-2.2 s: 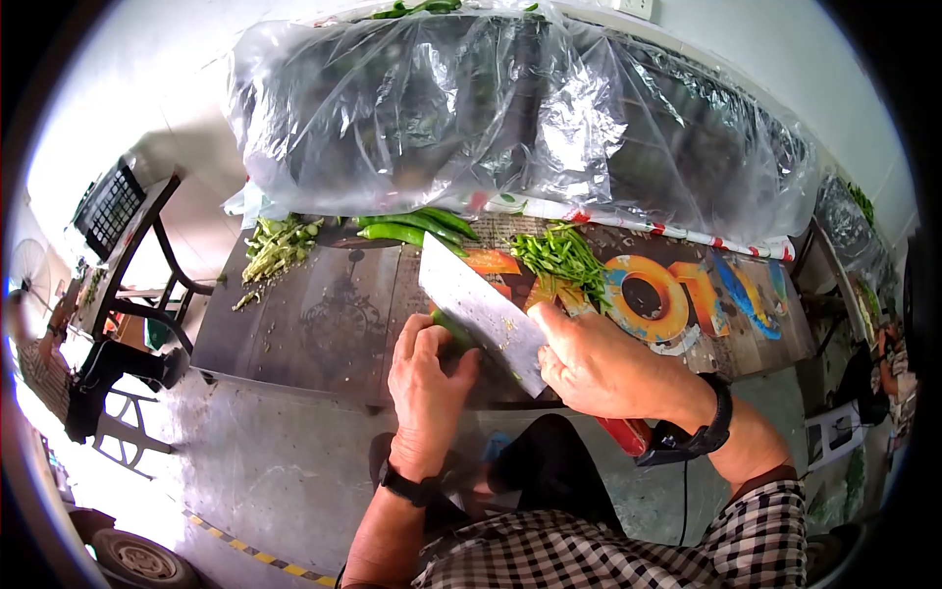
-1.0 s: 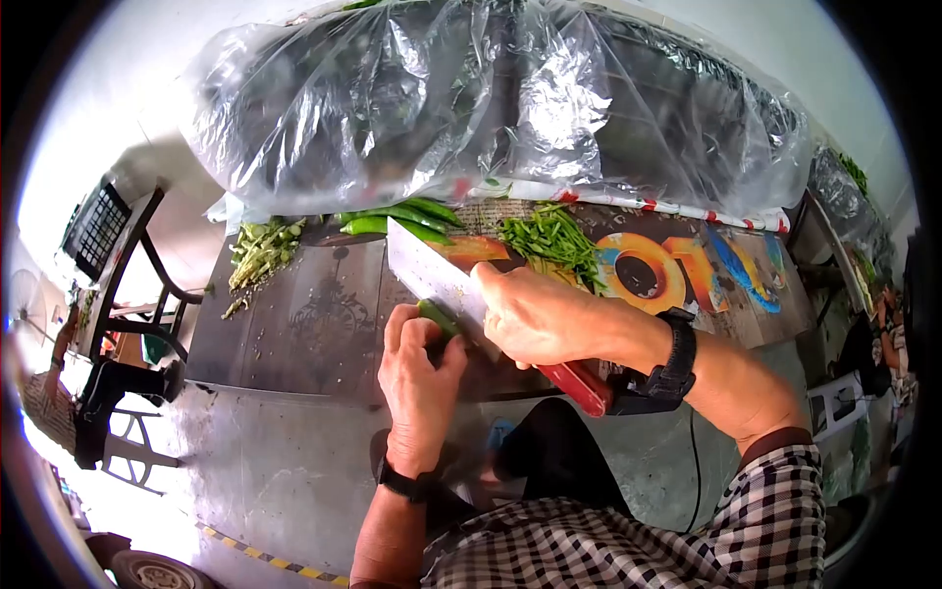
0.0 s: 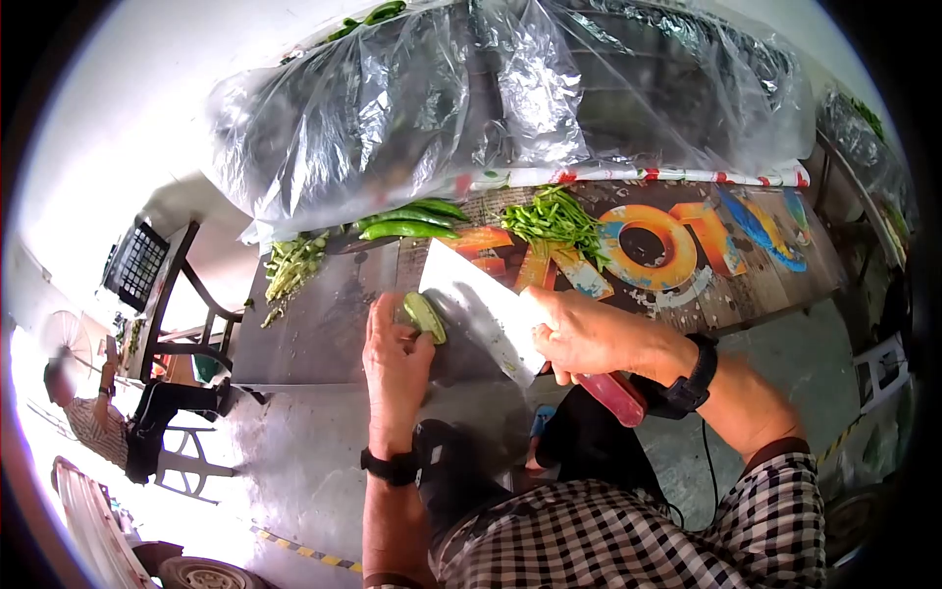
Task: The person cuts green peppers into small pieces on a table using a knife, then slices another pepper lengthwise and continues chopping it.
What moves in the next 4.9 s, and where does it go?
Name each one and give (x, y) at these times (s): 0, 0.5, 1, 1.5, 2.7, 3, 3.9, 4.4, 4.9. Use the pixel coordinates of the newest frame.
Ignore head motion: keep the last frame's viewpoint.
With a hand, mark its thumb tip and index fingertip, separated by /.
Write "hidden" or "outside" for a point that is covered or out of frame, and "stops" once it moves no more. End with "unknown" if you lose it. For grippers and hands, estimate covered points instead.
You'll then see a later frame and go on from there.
cleaver with red handle: (497, 321) (493, 329) (497, 335) (487, 331) (505, 330) (498, 321) (497, 338) stops
right hand: (534, 333)/(542, 330) (539, 346)/(537, 345) (544, 358)/(541, 351) (528, 344)/(517, 341) (559, 349)/(540, 343) (544, 335)/(534, 334) (538, 356)/(542, 355) (540, 362)/(529, 357) (546, 370)/(550, 355)

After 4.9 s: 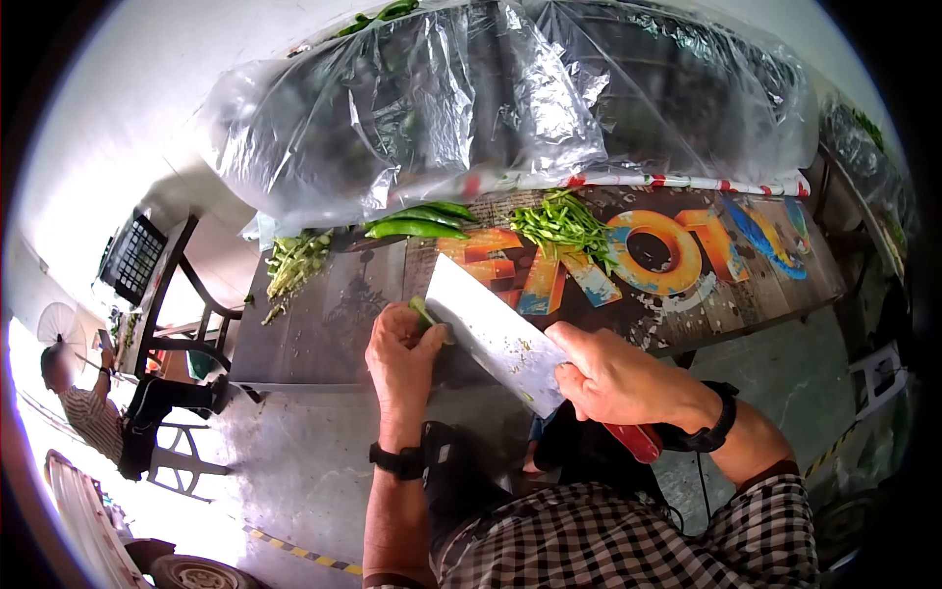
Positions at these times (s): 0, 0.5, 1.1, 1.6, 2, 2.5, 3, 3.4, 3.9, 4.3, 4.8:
cleaver with red handle: (512, 346) (497, 350) (525, 352) (541, 363) (518, 347) (557, 360) (567, 357) (556, 366) (537, 350) (531, 353) (522, 352)
green pepper piece: (430, 318) (436, 329) (437, 323) (447, 323) (446, 324) (454, 328) (449, 317) (435, 298) (424, 295) stops
left hand: (441, 332)/(416, 319) (423, 327)/(416, 318) (420, 326)/(418, 318) (431, 327)/(430, 301) (433, 330)/(428, 306) (437, 327)/(449, 301) (434, 324)/(432, 304) (429, 316)/(424, 308) (430, 308)/(435, 297) (422, 308)/(431, 299) (404, 307)/(424, 302)
right hand: (559, 372)/(563, 358) (533, 378)/(543, 364) (572, 369)/(563, 368) (581, 394)/(585, 384) (557, 372)/(562, 361) (603, 387)/(589, 385) (615, 384)/(600, 370) (604, 390)/(585, 387) (584, 381)/(580, 369) (577, 393)/(585, 374) (571, 381)/(557, 367)

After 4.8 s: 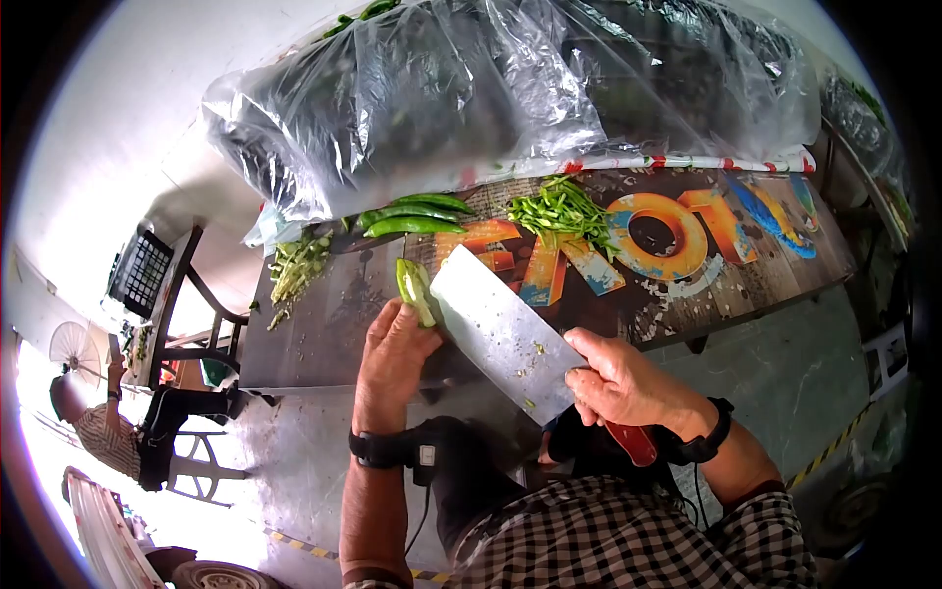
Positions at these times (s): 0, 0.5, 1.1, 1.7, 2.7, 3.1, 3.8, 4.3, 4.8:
cleaver with red handle: (521, 346) (508, 348) (500, 362) (495, 369) (511, 360) (522, 362) (512, 361) (520, 354) (509, 354)
green pepper piece: (417, 293) (397, 300) (394, 294) (395, 295) (413, 294) (411, 312) (419, 310) (419, 309) (413, 305)
left hand: (401, 306)/(422, 299) (382, 305)/(407, 284) (392, 310)/(401, 286) (396, 312)/(399, 297) (408, 306)/(406, 287) (425, 328)/(419, 295) (423, 328)/(423, 296) (422, 329)/(430, 296) (417, 325)/(414, 288)
right hand: (572, 375)/(558, 361) (559, 391)/(552, 364) (550, 403)/(544, 374) (546, 416)/(547, 393) (561, 404)/(562, 381) (574, 401)/(572, 375) (558, 411)/(566, 397) (571, 383)/(570, 363) (557, 387)/(559, 371)

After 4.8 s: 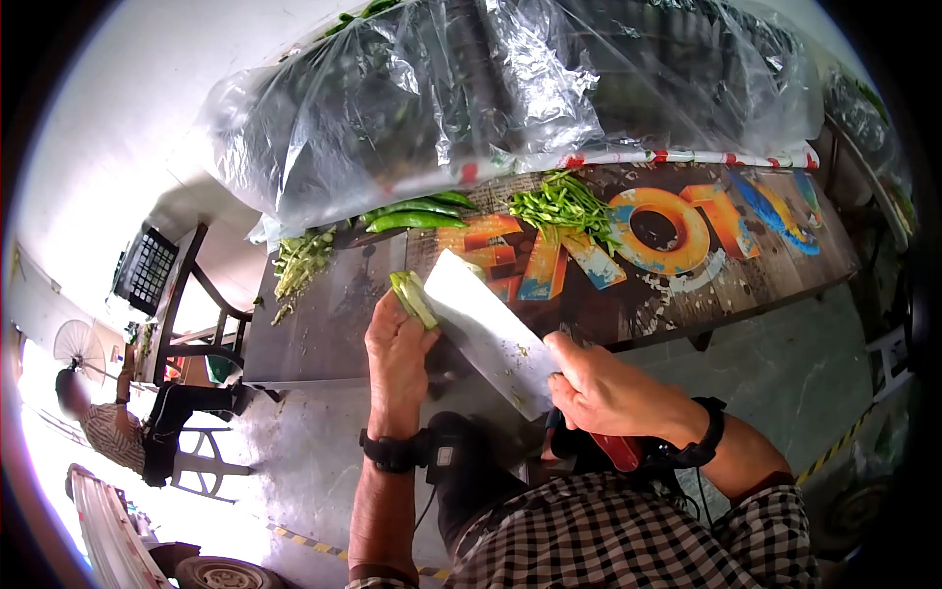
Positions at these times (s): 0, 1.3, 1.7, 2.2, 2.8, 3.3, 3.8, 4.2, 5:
cleaver with red handle: (508, 348) (515, 353) (522, 357) (513, 343) (490, 345) (497, 344) (508, 331) (536, 328) (555, 324)
green pepper piece: (414, 299) (417, 303) (418, 302) (399, 300) (396, 300) (410, 296) (409, 291) (412, 287) (437, 292)
left hand: (418, 318)/(415, 282) (421, 322)/(420, 281) (419, 323)/(417, 279) (407, 312)/(401, 281) (403, 312)/(394, 279) (412, 312)/(410, 283) (410, 302)/(409, 280) (422, 305)/(417, 273) (419, 297)/(420, 279)
right hand: (556, 381)/(558, 365) (564, 379)/(562, 373) (567, 378)/(543, 367) (563, 388)/(556, 364) (565, 390)/(550, 362) (573, 385)/(570, 371) (574, 367)/(559, 340) (584, 341)/(584, 337) (603, 335)/(597, 332)

